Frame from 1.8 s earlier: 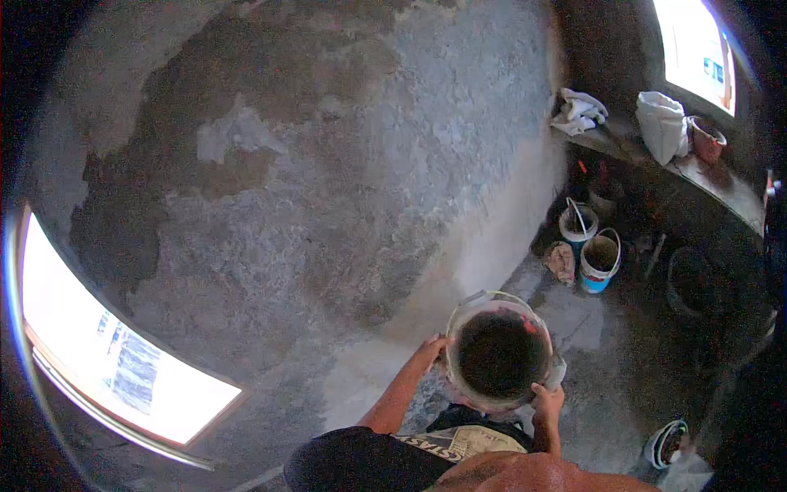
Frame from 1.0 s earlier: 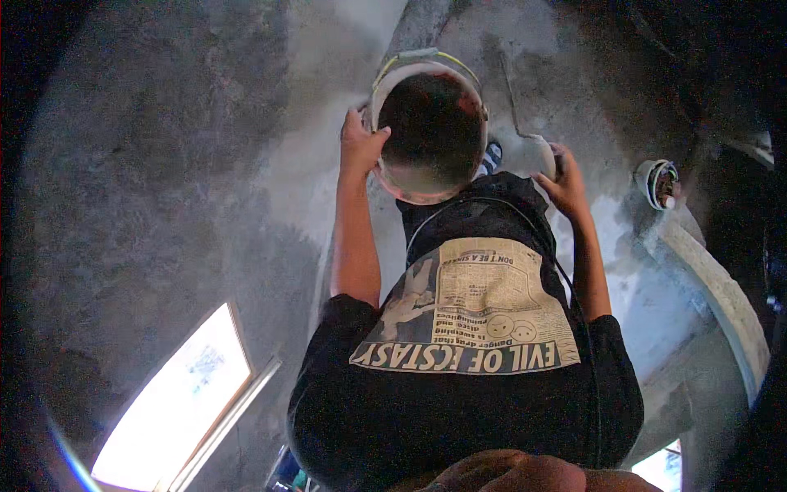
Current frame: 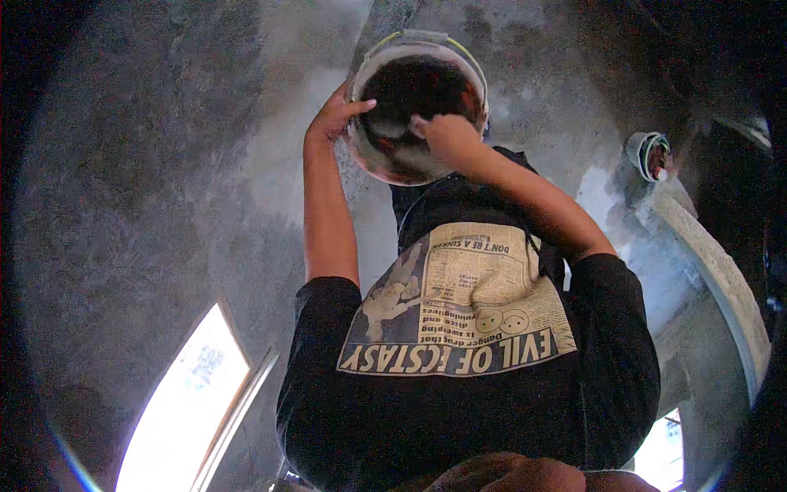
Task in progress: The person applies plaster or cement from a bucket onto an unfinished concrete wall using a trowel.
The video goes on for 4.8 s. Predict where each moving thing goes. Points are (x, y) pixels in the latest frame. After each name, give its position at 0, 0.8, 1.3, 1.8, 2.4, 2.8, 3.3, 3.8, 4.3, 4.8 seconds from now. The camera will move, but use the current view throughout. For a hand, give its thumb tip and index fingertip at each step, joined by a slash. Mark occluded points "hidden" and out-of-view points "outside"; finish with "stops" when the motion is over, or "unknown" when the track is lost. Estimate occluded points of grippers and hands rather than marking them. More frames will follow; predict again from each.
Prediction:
cement-coated plaster bucket: (416, 108) (426, 107) (434, 105) (431, 109) (425, 108) (437, 109) (439, 112) (438, 106) (388, 100) (387, 77)
pointed metal trowel: (403, 130) (422, 146) (432, 109) (435, 107) (421, 135) (443, 135) (428, 148) (453, 135) (478, 94) (494, 44)
left hand: (376, 102)/(366, 73) (390, 94)/(383, 66) (405, 91)/(399, 64) (400, 98)/(390, 72) (390, 97)/(374, 73) (411, 96)/(391, 70) (415, 94)/(399, 70) (408, 90)/(395, 71) (349, 137)/(352, 137) (373, 120)/(373, 120)
right hand: (437, 132)/(424, 115) (454, 144)/(442, 137) (463, 116)/(459, 106) (470, 117)/(456, 101) (460, 137)/(445, 124) (482, 136)/(472, 126) (474, 157)/(461, 143) (521, 158)/(498, 138) (532, 140)/(511, 144) (540, 106)/(535, 99)

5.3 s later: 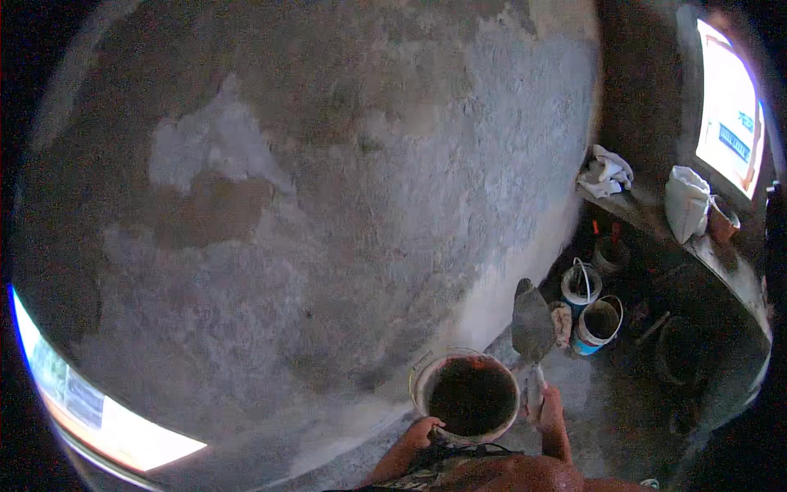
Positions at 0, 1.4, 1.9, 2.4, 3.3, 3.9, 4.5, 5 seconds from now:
cement-coated plaster bucket: (467, 397) (521, 308) (515, 314) (514, 317) (517, 305) (510, 318) (514, 307) (503, 323)
pointed metal trowel: (532, 332) (506, 36) (535, 34) (502, 36) (498, 29) (493, 52) (496, 73) (515, 68)
left hand: (439, 435)/(441, 429) (504, 350)/(500, 340) (497, 345)/(493, 347) (493, 343)/(489, 345) (502, 337)/(496, 336) (488, 343)/(484, 346) (493, 335)/(492, 337) (480, 347)/(478, 351)
right hand: (546, 386)/(533, 388) (552, 48)/(552, 35) (580, 47)/(576, 33) (548, 44)/(548, 35) (540, 52)/(544, 41) (529, 101)/(536, 90) (535, 120)/(540, 111) (560, 106)/(563, 100)

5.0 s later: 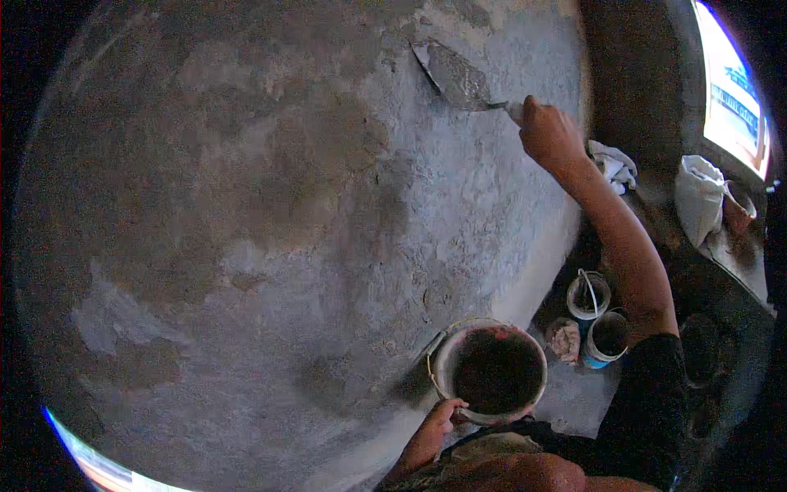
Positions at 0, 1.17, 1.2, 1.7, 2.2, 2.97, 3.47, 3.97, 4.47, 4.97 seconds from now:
pointed metal trowel: (461, 82) (487, 46) (489, 48) (447, 91) (469, 86) (463, 63) (448, 69) (474, 69) (458, 82) (433, 101)
left hand: (465, 400)/(464, 403) (478, 407)/(471, 406) (472, 405)/(467, 405) (474, 393)/(475, 382) (468, 393)/(468, 395) (465, 407)/(468, 404) (469, 400)/(465, 404) (469, 399)/(469, 401) (460, 419)/(467, 405) (471, 400)/(465, 402)
right hand: (531, 125)/(535, 115) (554, 90)/(562, 81) (540, 93)/(546, 83) (507, 148)/(516, 129) (535, 128)/(539, 112) (529, 120)/(537, 105) (523, 120)/(530, 106) (541, 123)/(546, 108) (539, 126)/(540, 106) (514, 158)/(520, 139)

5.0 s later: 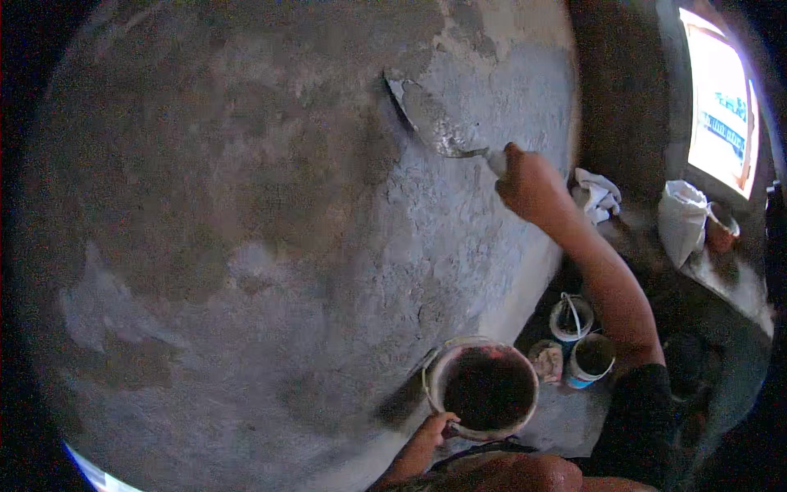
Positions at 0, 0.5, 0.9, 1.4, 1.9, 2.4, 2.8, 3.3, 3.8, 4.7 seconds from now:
cement-coated plaster bucket: (483, 389) (487, 399) (465, 419) (458, 439) (464, 448) (468, 441) (484, 425) (502, 428) stops
pointed metal trowel: (437, 123) (451, 183) (517, 373) (482, 472) (481, 481) outside outside outside outside (520, 485)
left hand: (459, 417)/(453, 419) (455, 424)/(452, 424) (429, 426)/(430, 430) (426, 444)/(426, 449) (433, 448)/(431, 439) (440, 439)/(436, 429) (455, 432)/(455, 413) (479, 428)/(487, 403) (500, 430)/(510, 410) (479, 432)/(495, 410)
right hand: (509, 180)/(515, 162) (508, 248)/(523, 232) (516, 424)/(524, 418) outside outside outside outside outside outside outside

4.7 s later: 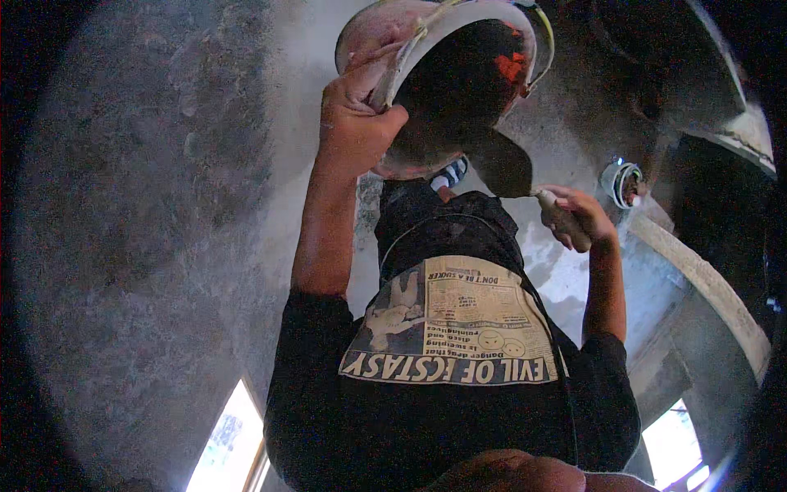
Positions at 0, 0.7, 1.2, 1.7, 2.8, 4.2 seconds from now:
cement-coated plaster bucket: (443, 81) (434, 80) (408, 105) (368, 70) (350, 46) (346, 45)
pointed metal trowel: (502, 166) (476, 166) (497, 74) hidden hidden hidden
left hand: (397, 107)/(403, 60) (388, 97)/(386, 59) (357, 123)/(347, 113) (317, 95)/(304, 80) (316, 85)/(301, 83) (304, 82)/(290, 81)
right hand: (565, 199)/(540, 191) (528, 203)/(502, 198) (551, 148)/(508, 143) unknown

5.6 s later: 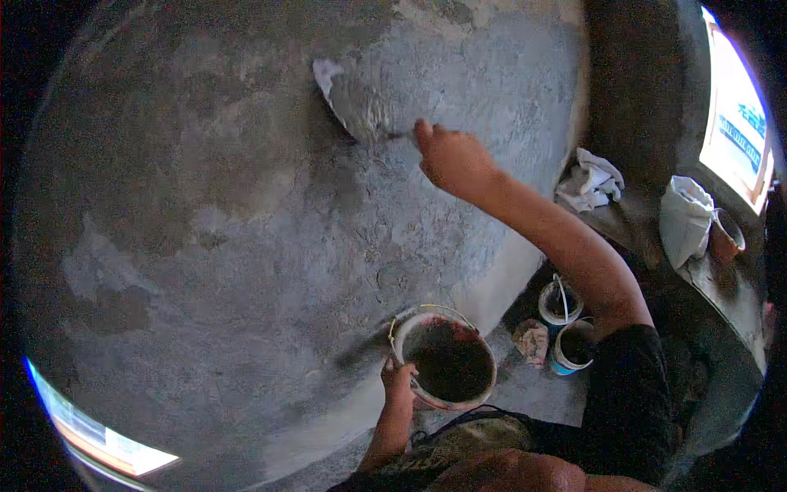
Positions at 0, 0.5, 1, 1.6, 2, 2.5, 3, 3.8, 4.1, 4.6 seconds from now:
cement-coated plaster bucket: (444, 359) (442, 366) (445, 374) (485, 347) (469, 358) (409, 383) (414, 389) (386, 397) (389, 404) (397, 382)
pointed metal trowel: (362, 108) (333, 108) hidden hidden hidden hidden (562, 400) (407, 412) (401, 431) (470, 405)
left hand: (414, 370)/(405, 359) (412, 375)/(402, 361) (416, 375)/(407, 361) (458, 345)/(455, 331) (439, 361)/(437, 344) (386, 390)/(384, 379) (357, 397)/(353, 377) (344, 415)/(345, 376) (348, 414)/(352, 378) (360, 390)/(360, 361)
right hand: (427, 154)/(432, 129) (408, 140)/(403, 127) (564, 331)/(567, 325) (578, 368)/(580, 362) (576, 373)/(577, 366) (542, 354)/(549, 343) (541, 432)/(556, 416) (448, 428)/(444, 415) (442, 445)/(440, 430) (492, 450)/(496, 435)

